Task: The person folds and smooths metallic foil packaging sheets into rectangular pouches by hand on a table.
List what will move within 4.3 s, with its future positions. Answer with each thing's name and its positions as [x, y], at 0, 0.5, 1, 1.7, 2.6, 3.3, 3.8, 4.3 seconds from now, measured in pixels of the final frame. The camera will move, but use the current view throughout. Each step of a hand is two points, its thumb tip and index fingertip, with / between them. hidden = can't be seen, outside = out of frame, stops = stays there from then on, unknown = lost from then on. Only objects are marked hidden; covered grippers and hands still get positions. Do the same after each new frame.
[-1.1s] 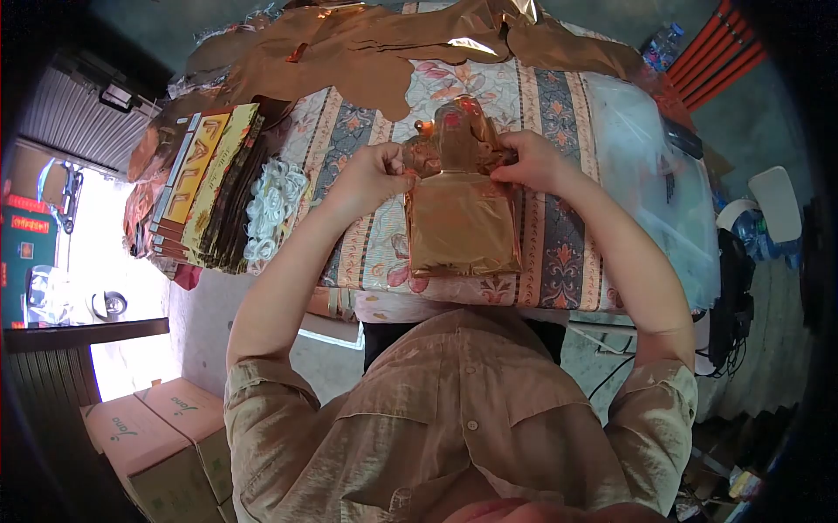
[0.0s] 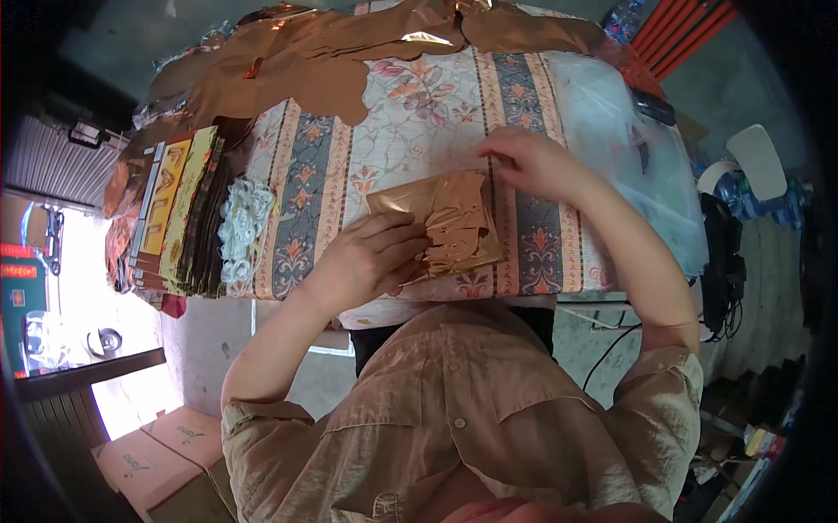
folded gold foil sheet: [439, 225] [430, 230] [426, 231] [421, 236] [418, 239] [430, 266] [418, 242] [405, 156]
left hand: [412, 270]/[424, 245] [414, 272]/[427, 250] [407, 296]/[424, 249] [340, 233]/[349, 217] [390, 308]/[403, 274] [381, 299]/[398, 271] [378, 277]/[375, 253] [372, 189]/[378, 204]
right hand: [496, 170]/[482, 152] [454, 233]/[440, 181] [458, 231]/[440, 180] [431, 238]/[421, 183] [429, 239]/[421, 184] [439, 269]/[423, 210] [493, 186]/[454, 200] [446, 172]/[436, 174]

